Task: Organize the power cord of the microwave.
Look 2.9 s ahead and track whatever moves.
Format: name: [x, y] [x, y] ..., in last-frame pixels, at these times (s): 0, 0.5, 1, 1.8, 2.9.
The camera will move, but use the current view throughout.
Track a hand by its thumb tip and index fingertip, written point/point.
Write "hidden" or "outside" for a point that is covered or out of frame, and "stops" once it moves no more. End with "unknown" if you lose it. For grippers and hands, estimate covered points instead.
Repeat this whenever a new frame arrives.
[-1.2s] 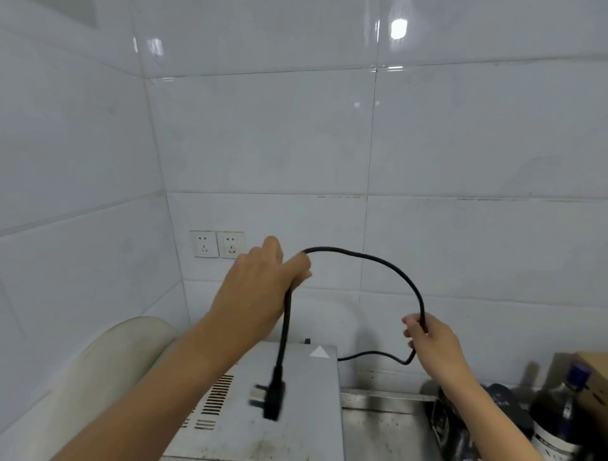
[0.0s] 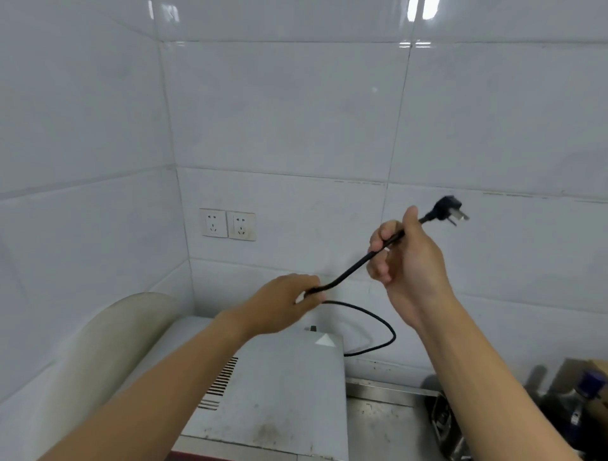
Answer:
black power cord with plug: [318, 289] [225, 240] [175, 384] [189, 421] [203, 424]
left hand: [321, 294]/[309, 304] [217, 237]/[213, 242] [170, 385]/[180, 378] [191, 402]/[186, 413] [206, 402]/[201, 408]
right hand: [411, 207]/[384, 238] [408, 223]/[388, 241] [301, 310]/[297, 324] [309, 356]/[310, 361] [295, 369]/[300, 354]

